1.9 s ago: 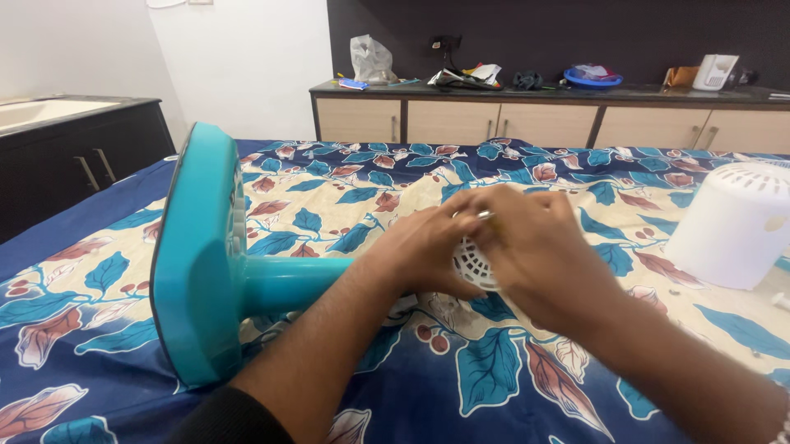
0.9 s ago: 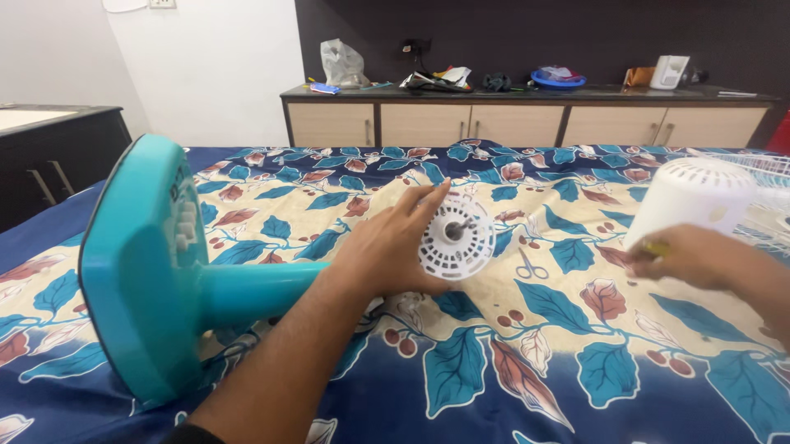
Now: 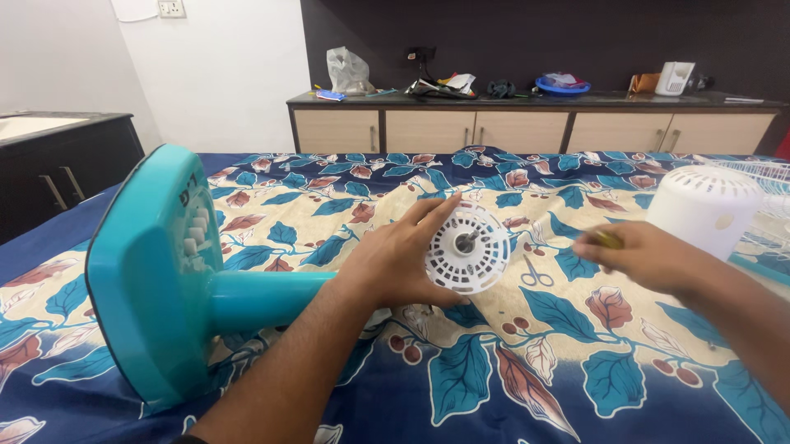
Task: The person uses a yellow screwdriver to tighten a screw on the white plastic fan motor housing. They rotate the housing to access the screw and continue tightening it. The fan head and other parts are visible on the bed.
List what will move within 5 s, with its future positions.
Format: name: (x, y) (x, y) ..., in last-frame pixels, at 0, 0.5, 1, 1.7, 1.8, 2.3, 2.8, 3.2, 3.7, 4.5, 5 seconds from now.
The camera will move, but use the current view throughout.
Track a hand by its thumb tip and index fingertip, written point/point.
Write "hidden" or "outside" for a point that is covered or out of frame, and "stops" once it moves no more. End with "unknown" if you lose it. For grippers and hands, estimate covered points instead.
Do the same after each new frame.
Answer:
yellow screwdriver: (605, 241) (534, 225) (527, 229) (510, 224) (509, 222) (515, 231) (522, 237) (513, 237) (517, 237) stops
right hand: (572, 251)/(583, 254) (496, 228)/(497, 243) (489, 237)/(493, 242) (481, 240)/(490, 236) (479, 240)/(488, 234) (485, 241)/(492, 237) (485, 245)/(487, 237) (482, 246)/(494, 241) (483, 247)/(493, 240) (485, 249)/(486, 236) (485, 254)/(486, 232)

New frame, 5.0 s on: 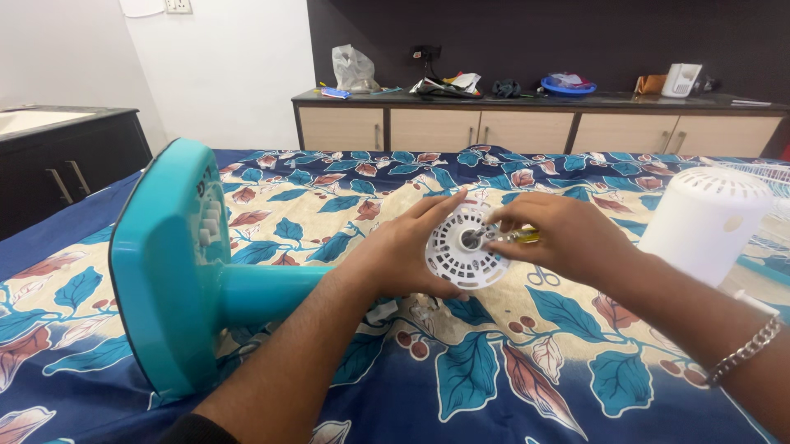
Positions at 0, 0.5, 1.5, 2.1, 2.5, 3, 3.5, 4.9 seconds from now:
yellow screwdriver: (528, 237) (529, 242) (527, 235) (562, 188) (543, 228) (545, 229) (530, 219) (505, 210)
right hand: (492, 251)/(494, 229) (492, 250)/(492, 235) (492, 247)/(500, 238) (553, 177)/(549, 186) (527, 236)/(524, 225) (524, 242)/(526, 229) (506, 235)/(521, 185) (520, 216)/(501, 181)

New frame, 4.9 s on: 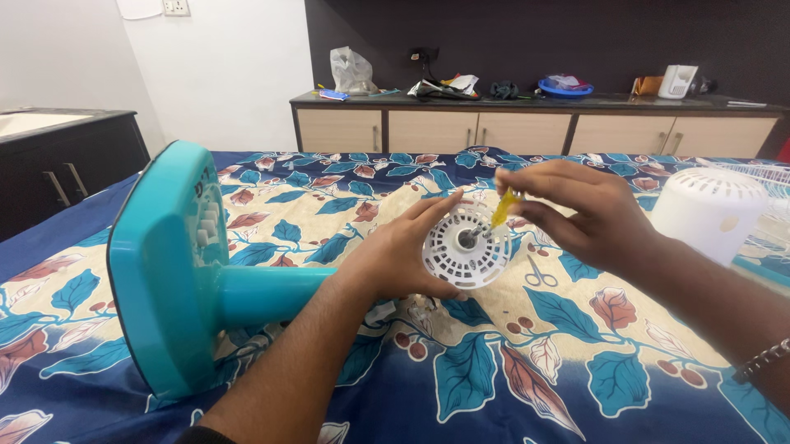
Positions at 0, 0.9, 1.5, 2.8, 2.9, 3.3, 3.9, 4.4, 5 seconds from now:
yellow screwdriver: (502, 210) (501, 218) (504, 219) (499, 212) (501, 211) (502, 204) (510, 218) (504, 210) (516, 217)
left hand: (456, 307)/(459, 190) (456, 307)/(461, 189) (455, 310)/(461, 189) (450, 306)/(451, 190) (452, 303)/(444, 177) (427, 305)/(413, 214) (428, 299)/(415, 220) (428, 297)/(411, 221) (429, 300)/(412, 226)
right hand: (517, 216)/(499, 181) (514, 227)/(498, 195) (510, 235)/(496, 198) (507, 222)/(503, 195) (508, 218)/(504, 191) (506, 213)/(498, 182) (533, 220)/(514, 195) (515, 210)/(505, 190) (512, 230)/(514, 194)

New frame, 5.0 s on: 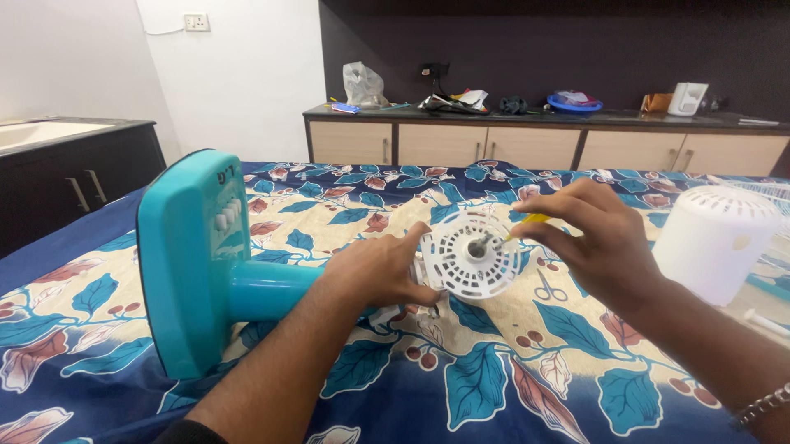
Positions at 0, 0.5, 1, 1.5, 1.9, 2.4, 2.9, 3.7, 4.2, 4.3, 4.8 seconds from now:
teal table fan body with white motor housing: (284, 290) (287, 287) (292, 291) (317, 304) (317, 304) (317, 304) (303, 301) (288, 299) (289, 307) (290, 309) (295, 315)
yellow screwdriver: (526, 224) (524, 230) (620, 208) (583, 222) (609, 263) (660, 245) (744, 328) (685, 306) (584, 245) (585, 243) (572, 263)
left hand: (438, 305)/(422, 232) (438, 303)/(420, 232) (440, 310)/(436, 223) (503, 295)/(521, 227) (598, 360)/(582, 341) (586, 304)/(591, 288) (452, 338)/(502, 278) (447, 329)/(473, 240) (459, 327)/(466, 219) (455, 338)/(468, 237) (490, 361)/(478, 261)
right hand: (521, 237)/(524, 202) (526, 244)/(532, 216) (605, 168)/(594, 176) (516, 222)/(511, 209) (561, 287)/(541, 266) (613, 251)/(602, 262) (727, 372)/(722, 353) (661, 336)/(666, 333) (547, 250)/(539, 254) (546, 240)/(533, 245) (546, 261)/(530, 268)

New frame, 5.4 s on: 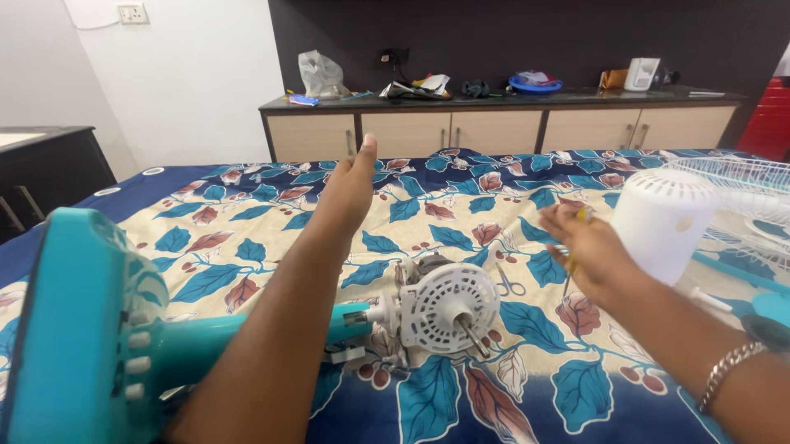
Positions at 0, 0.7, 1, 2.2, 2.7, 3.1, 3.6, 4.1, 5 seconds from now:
teal table fan body with white motor housing: (222, 342) (222, 342) (222, 342) (282, 313) (286, 317) (290, 317) (270, 346) stops
yellow screwdriver: (575, 250) (482, 180) (468, 223) (553, 229) (543, 233) (532, 235) (521, 239) (521, 235) (523, 224)
left hand: (370, 139)/(364, 161) (393, 200)/(381, 178) (364, 239)/(349, 211) (446, 358)/(491, 250) (446, 363)/(476, 264) (439, 356)/(460, 268) (491, 385)/(555, 256) (249, 207)/(248, 150) (294, 82)/(276, 36)
right hand: (563, 208)/(551, 211) (471, 152)/(462, 159) (443, 228)/(441, 243) (515, 240)/(511, 244) (503, 248)/(495, 251) (490, 247)/(484, 248) (498, 264)/(481, 254) (483, 251)/(473, 249) (486, 238)/(475, 236)

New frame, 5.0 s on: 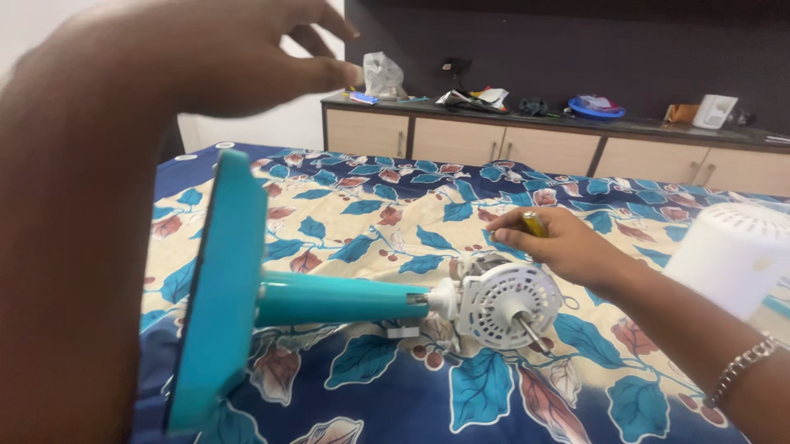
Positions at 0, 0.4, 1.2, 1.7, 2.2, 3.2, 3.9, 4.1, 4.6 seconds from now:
teal table fan body with white motor housing: (321, 298) (321, 298) (317, 287) (308, 279) (301, 288) (300, 276) (297, 276) stops
yellow screwdriver: (536, 227) (550, 235) (547, 231) (538, 214) (512, 213) (457, 209) (484, 204) (482, 202) (477, 193)
left hand: (340, 79)/(324, 38) (517, 300)/(508, 192) (460, 317)/(466, 217) (455, 295)/(444, 216) (452, 295)/(435, 218) (452, 285)/(438, 212) (451, 288)/(434, 218) (453, 290)/(434, 211) (451, 290)/(432, 223)
right hand: (500, 238)/(489, 237) (512, 242)/(499, 238) (510, 240)/(500, 234) (502, 213)/(489, 204) (658, 136)/(640, 135) (427, 234)/(412, 229) (451, 222)/(439, 212) (449, 221)/(439, 206) (452, 209)/(447, 197)

